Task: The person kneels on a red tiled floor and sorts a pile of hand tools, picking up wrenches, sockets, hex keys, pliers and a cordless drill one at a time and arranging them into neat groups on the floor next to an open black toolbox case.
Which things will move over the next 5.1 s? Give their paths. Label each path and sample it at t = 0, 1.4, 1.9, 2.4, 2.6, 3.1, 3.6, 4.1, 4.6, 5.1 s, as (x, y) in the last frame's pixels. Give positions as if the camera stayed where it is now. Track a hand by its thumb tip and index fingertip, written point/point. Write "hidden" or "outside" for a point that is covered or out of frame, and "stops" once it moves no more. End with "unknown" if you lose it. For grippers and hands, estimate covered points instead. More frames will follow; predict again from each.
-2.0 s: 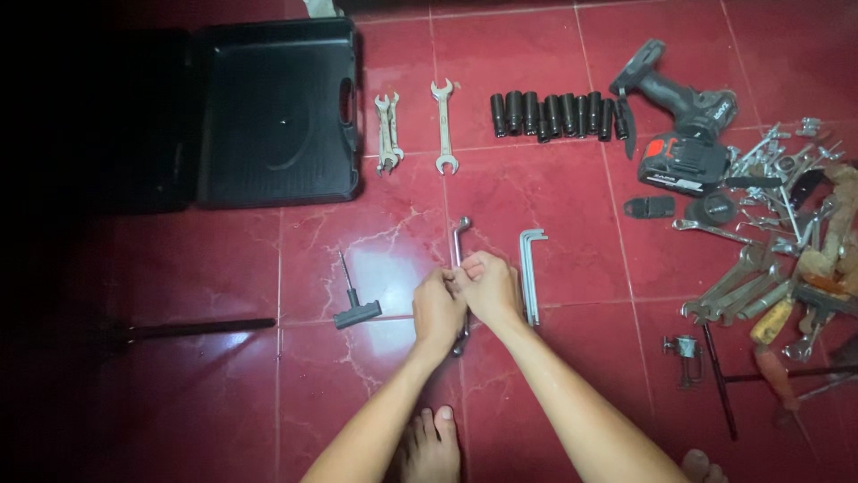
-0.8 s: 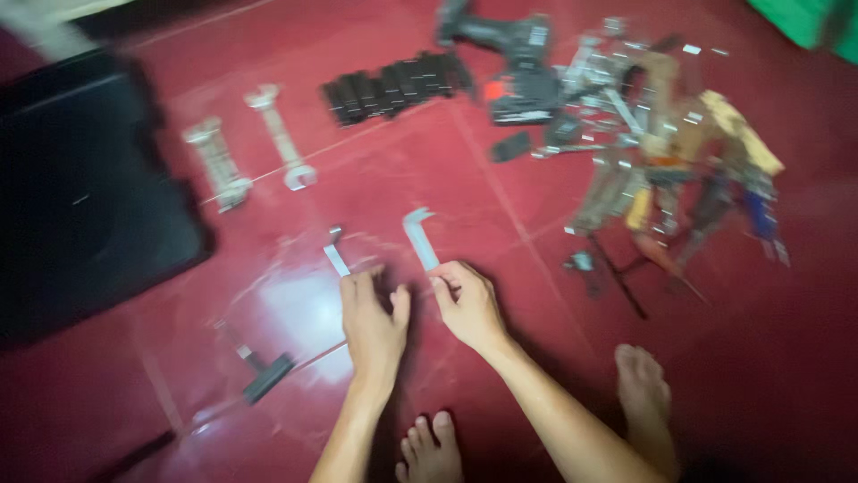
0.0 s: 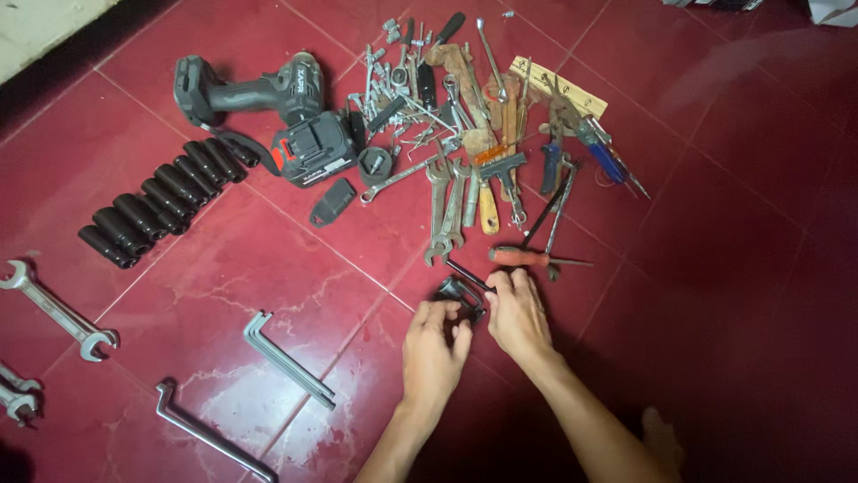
black T-handle socket wrench: (534, 228) (169, 424) outside outside outside outside stops
black T-handle tire plug tool: (501, 166) (501, 166) (501, 166) (501, 166) (501, 166) (501, 166) (501, 166) (501, 166) (472, 180) (489, 151)
left hand: (462, 324)/(455, 308) outside outside outside outside outside (213, 467)/(179, 439) (407, 306)/(398, 269) (420, 292)/(415, 256) (483, 222)/(480, 196)
right hand: (491, 294)/(492, 281) outside outside outside outside outside (218, 443)/(206, 433) (414, 209)/(411, 204) (473, 154)/(490, 151) (504, 130)/(497, 130)

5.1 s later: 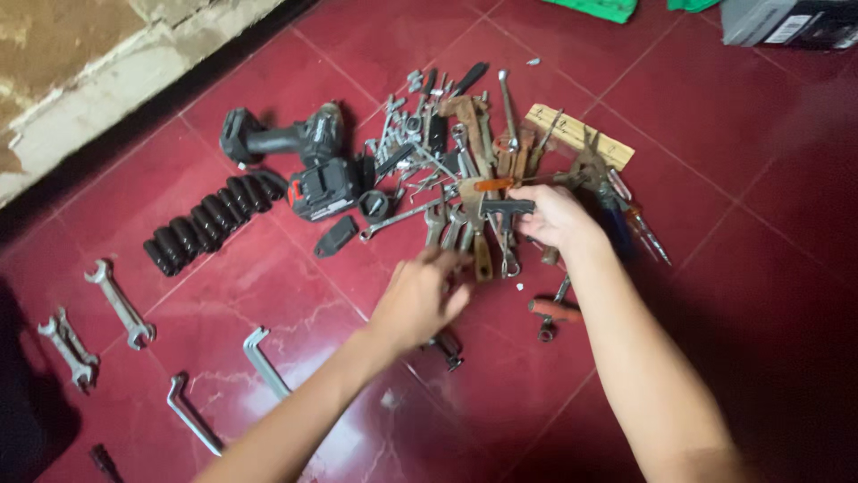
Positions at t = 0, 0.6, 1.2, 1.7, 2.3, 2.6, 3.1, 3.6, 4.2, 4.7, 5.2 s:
rusty pipe wrench: (513, 161) (520, 160) (480, 152) (493, 164) (318, 291) (205, 423) outside outside outside outside outside
black T-handle tire plug tool: (508, 208) (495, 205) (477, 255) stops
left hand: (461, 290)/(463, 264) (508, 212)/(467, 193) (484, 189)/(475, 167) (472, 217)/(464, 209) (334, 383)/(326, 389) outside outside outside outside (152, 449)/(127, 407) (426, 233)/(419, 219)
right hand: (515, 192)/(511, 191) (511, 194)/(501, 183) (489, 202)/(494, 187) (506, 194)/(496, 195) (323, 324)/(309, 301) (205, 442)/(203, 428) outside outside outside (149, 424)/(138, 417) (457, 193)/(457, 184)

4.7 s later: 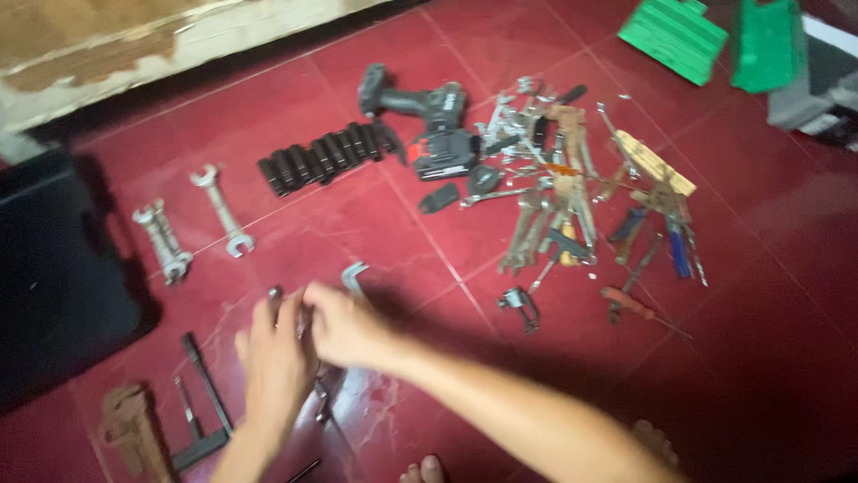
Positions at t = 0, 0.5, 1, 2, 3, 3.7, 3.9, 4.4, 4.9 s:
rusty claw hammer: (576, 148) (576, 148) (579, 156) (597, 157) (364, 290) (149, 461) (145, 457) (137, 465) (171, 415)
left hand: (308, 334)/(299, 292) (548, 208)/(537, 197) (585, 232)/(581, 220) (582, 186)/(567, 191) (376, 388)/(373, 390) outside outside outside (286, 354)/(275, 320)
right hand: (319, 309)/(305, 303) (570, 184)/(569, 177) (584, 204)/(584, 205) (617, 156)/(610, 159) (356, 297)/(355, 286) outside/(142, 467) outside/(132, 457) outside/(132, 447) (284, 352)/(269, 332)

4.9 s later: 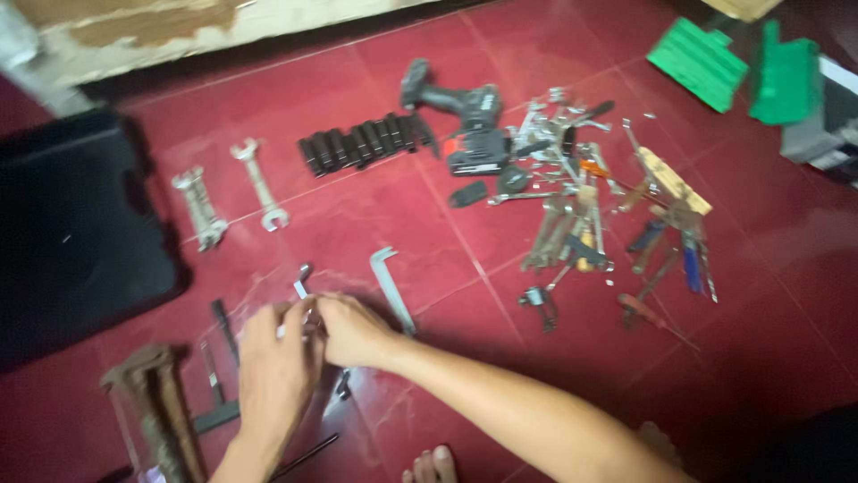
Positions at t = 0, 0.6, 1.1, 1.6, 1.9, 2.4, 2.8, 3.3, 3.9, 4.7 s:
black deep socket: (568, 140) (568, 140) (568, 140) (568, 140) (567, 134) (587, 114) (533, 140) (394, 195) (338, 186) (342, 179)
left hand: (315, 333)/(308, 299) (558, 233)/(581, 186) (576, 245)/(572, 208) (571, 237)/(557, 207) (567, 234)/(549, 206) (565, 231)/(549, 206) (539, 202)/(517, 167) (416, 211)/(391, 166) (363, 181)/(321, 179) (369, 182)/(324, 183)
right hand: (311, 331)/(298, 311) (563, 209)/(563, 195) (596, 206)/(605, 191) (600, 176)/(604, 169) (573, 138)/(586, 125) (595, 119)/(600, 104) (551, 149)/(548, 136) (412, 206)/(408, 192) (358, 176)/(357, 176) (451, 132)/(447, 126)

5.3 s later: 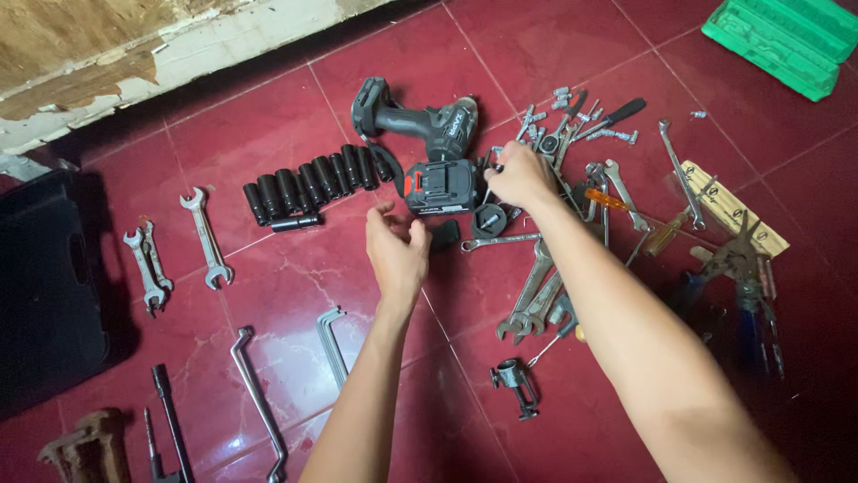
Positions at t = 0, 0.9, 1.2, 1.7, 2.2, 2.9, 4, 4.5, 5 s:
black deep socket: (493, 164) (326, 217) (331, 209) (332, 194) stops
large dark open-end wrench: (528, 286) (528, 286) (528, 286) (528, 286) (534, 283) (543, 279) (283, 258) (210, 209) (211, 210)
left hand: (416, 222)/(391, 206) (331, 251)/(306, 218) (340, 252)/(316, 215) (373, 254)/(361, 227) (519, 334)/(511, 306) (529, 339)/(527, 326) (276, 307)/(262, 300) (205, 248)/(189, 239) (199, 246)/(186, 244)
right hand: (490, 172)/(504, 159) (338, 218)/(344, 207) (347, 217)/(352, 201) (371, 246)/(368, 229) (525, 279)/(528, 271) (535, 292)/(551, 301) (276, 298)/(270, 279) (186, 234)/(190, 222) (205, 230)/(209, 219)

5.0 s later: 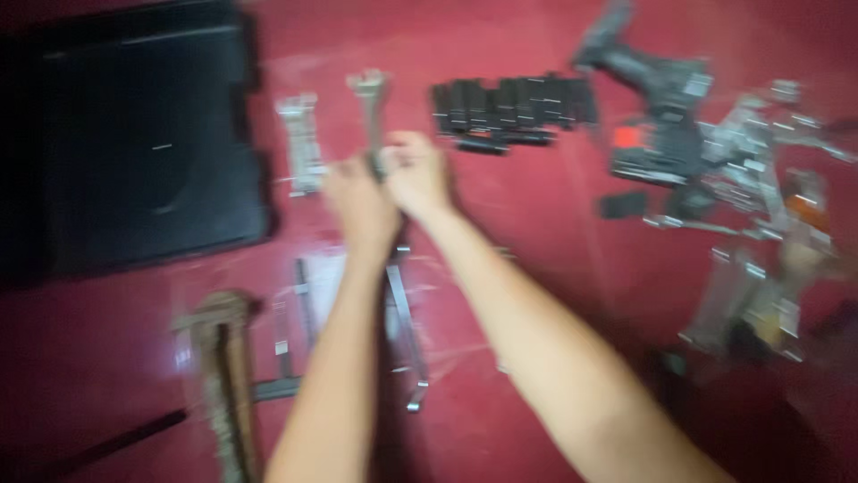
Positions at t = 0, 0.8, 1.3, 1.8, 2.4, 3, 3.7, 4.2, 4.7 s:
silver open-end wrench: hidden (724, 320) (695, 320) (708, 286) (431, 182) (372, 119) (354, 133) stops
left hand: (385, 165)/(367, 158) (693, 353)/(688, 323) (698, 361)/(684, 336) (719, 343)/(713, 324) (432, 236)/(434, 219) (366, 156)/(360, 137) (492, 225)/(494, 198) (675, 342)/(675, 317) (730, 371)/(728, 349)
right hand: (387, 148)/(389, 135) (704, 317)/(749, 298) (713, 309)/(729, 315) (741, 276)/(735, 268) (442, 223)/(434, 201) (374, 147)/(368, 128) (513, 217)/(508, 201) (734, 311)/(775, 298) (741, 317)/(761, 322)

